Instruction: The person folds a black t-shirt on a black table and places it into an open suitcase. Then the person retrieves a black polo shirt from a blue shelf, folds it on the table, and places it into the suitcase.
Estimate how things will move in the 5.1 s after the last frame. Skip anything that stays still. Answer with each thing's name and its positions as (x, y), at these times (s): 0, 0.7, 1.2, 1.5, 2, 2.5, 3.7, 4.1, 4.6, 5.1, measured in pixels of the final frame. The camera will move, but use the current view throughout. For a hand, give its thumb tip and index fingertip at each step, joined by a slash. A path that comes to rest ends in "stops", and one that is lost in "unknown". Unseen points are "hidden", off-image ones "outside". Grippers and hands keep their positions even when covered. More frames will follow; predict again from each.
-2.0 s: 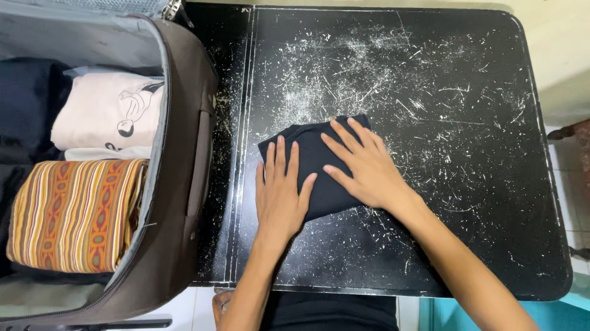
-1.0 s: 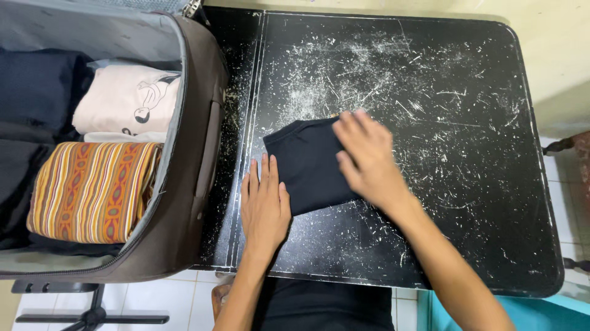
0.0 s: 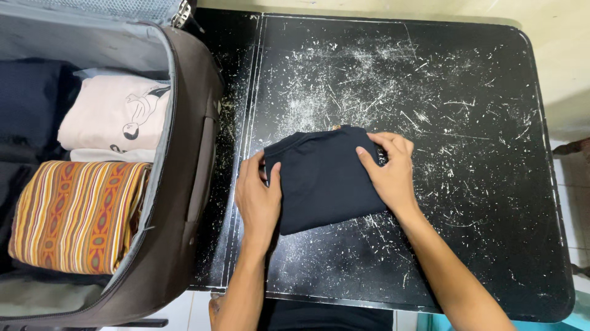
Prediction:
folded black t-shirt: (324, 180) (325, 178) (322, 176) (322, 176) (322, 176) (312, 181) (308, 216) (320, 238) (206, 156) outside
left hand: (278, 166)/(261, 152) (277, 166)/(264, 152) (302, 175)/(283, 145) (285, 190)/(266, 165) (292, 235)/(271, 210) (255, 240)/(298, 219) (235, 230)/(257, 202) (238, 264)/(225, 225) outside outside
right hand: (359, 152)/(369, 136) (365, 146)/(373, 131) (348, 162)/(359, 123) (353, 160)/(370, 120) (347, 221)/(335, 173) (320, 223)/(313, 202) (342, 195)/(335, 180) (363, 212)/(357, 193) (262, 143)/(259, 124) (6, 60)/(69, 33)

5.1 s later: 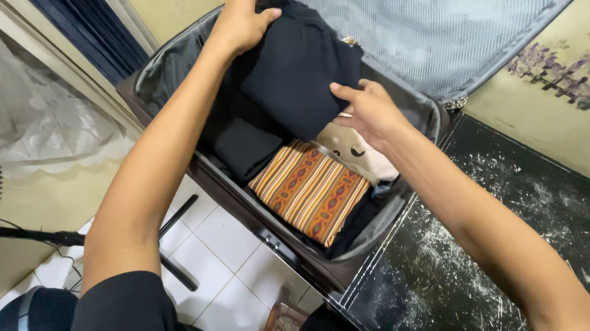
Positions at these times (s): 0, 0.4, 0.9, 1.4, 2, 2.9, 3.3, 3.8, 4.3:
folded black t-shirt: (297, 69) (283, 84) (286, 87) (288, 84) (288, 84) (288, 84) (288, 84) (288, 84) hidden
left hand: (281, 13)/outside (271, 41)/(263, 27) (268, 51)/(259, 30) (281, 81)/(268, 58) (274, 100)/(265, 81) (452, 286)/(455, 259) (486, 262)/(492, 236) stops
right hand: (335, 86)/(359, 82) (313, 91)/(322, 95) (313, 93)/(334, 95) (288, 118)/(294, 93) (315, 150)/(312, 129) (497, 302)/(511, 276) (542, 313)/(564, 292) stops

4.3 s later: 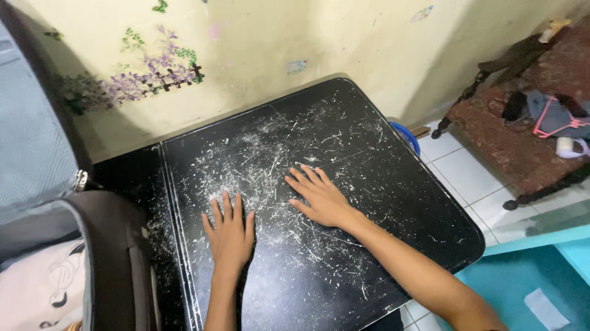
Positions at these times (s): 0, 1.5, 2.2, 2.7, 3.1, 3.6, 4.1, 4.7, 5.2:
black polo shirt with red and white trim: hidden hidden hidden outside outside outside hidden (323, 196) (262, 215)
left hand: (252, 214)/(236, 194) (314, 227)/(305, 201) outside outside outside outside outside (285, 147)/(276, 137) (230, 203)/(228, 199)
right hand: (291, 203)/(288, 177) (381, 266)/(365, 233) unknown

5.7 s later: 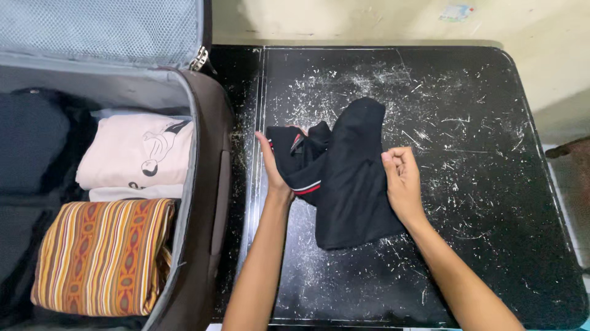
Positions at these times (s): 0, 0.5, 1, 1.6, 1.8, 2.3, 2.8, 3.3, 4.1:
black polo shirt with red and white trim: (346, 177) (359, 172) (357, 167) (349, 168) (347, 169) (372, 212) (368, 238) (366, 264) (414, 197)
left hand: (256, 133)/(295, 132) (299, 137)/(278, 138) (311, 147)/(312, 140) (327, 158)/(303, 130) (319, 150)/(310, 128) (291, 133)/(293, 129) (325, 169)/(316, 138) (373, 215)/(368, 172) (329, 156)/(307, 140)
right hand: (386, 157)/(386, 161) (427, 151)/(434, 152) (409, 152)/(411, 141) (349, 204)/(342, 179) (339, 201)/(331, 189) (450, 267)/(444, 254) (379, 166)/(379, 144) (385, 210)/(382, 197) outside

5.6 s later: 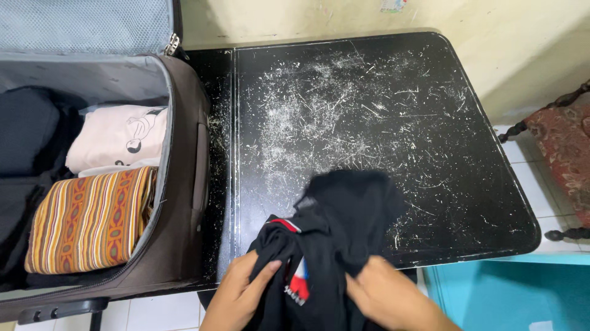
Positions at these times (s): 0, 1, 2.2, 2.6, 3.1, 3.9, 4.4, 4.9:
black polo shirt with red and white trim: (330, 248) (362, 160) (328, 172) (334, 171) (330, 171) (340, 176) (334, 181) (340, 187)
left hand: (276, 265)/(278, 251) (251, 114)/(247, 107) (288, 137)/(259, 121) (287, 136)/(260, 121) (284, 136)/(260, 119) (286, 135)/(262, 119) (279, 136)/(253, 122) (271, 133)/(246, 120)
right hand: (348, 283)/(342, 269) (500, 93)/(484, 90) (370, 117)/(381, 107) (390, 103)/(390, 100) (382, 135)/(368, 125) (456, 108)/(453, 101) (439, 157)/(447, 143) (541, 134)/(558, 126)

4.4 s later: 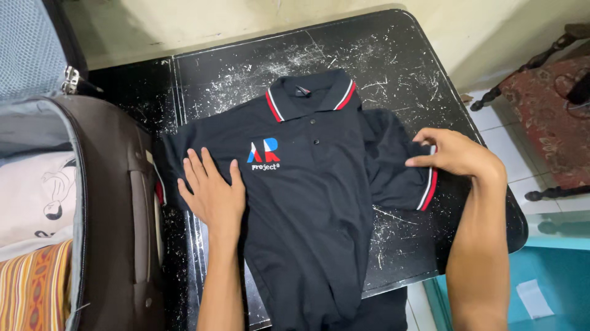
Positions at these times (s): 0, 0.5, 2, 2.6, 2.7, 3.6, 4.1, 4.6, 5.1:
black polo shirt with red and white trim: (304, 198) (313, 196) (286, 158) (292, 163) (290, 167) (288, 162) (279, 172) (281, 167) (291, 170)
left hand: (233, 162)/(201, 149) (223, 160)/(192, 149) (228, 112)/(208, 89) (232, 129)/(223, 132) (244, 139)/(231, 145) (259, 281)/(267, 254) (247, 268)/(275, 259) (238, 275)/(267, 257) (255, 299)/(264, 299)
right hand: (410, 162)/(417, 144) (510, 124)/(527, 114) (314, 84)/(318, 75) (346, 258)/(351, 256) (345, 257)/(348, 256) (338, 260)/(320, 240) (346, 253)/(338, 242) (339, 270)/(323, 251) (386, 252)/(374, 230)

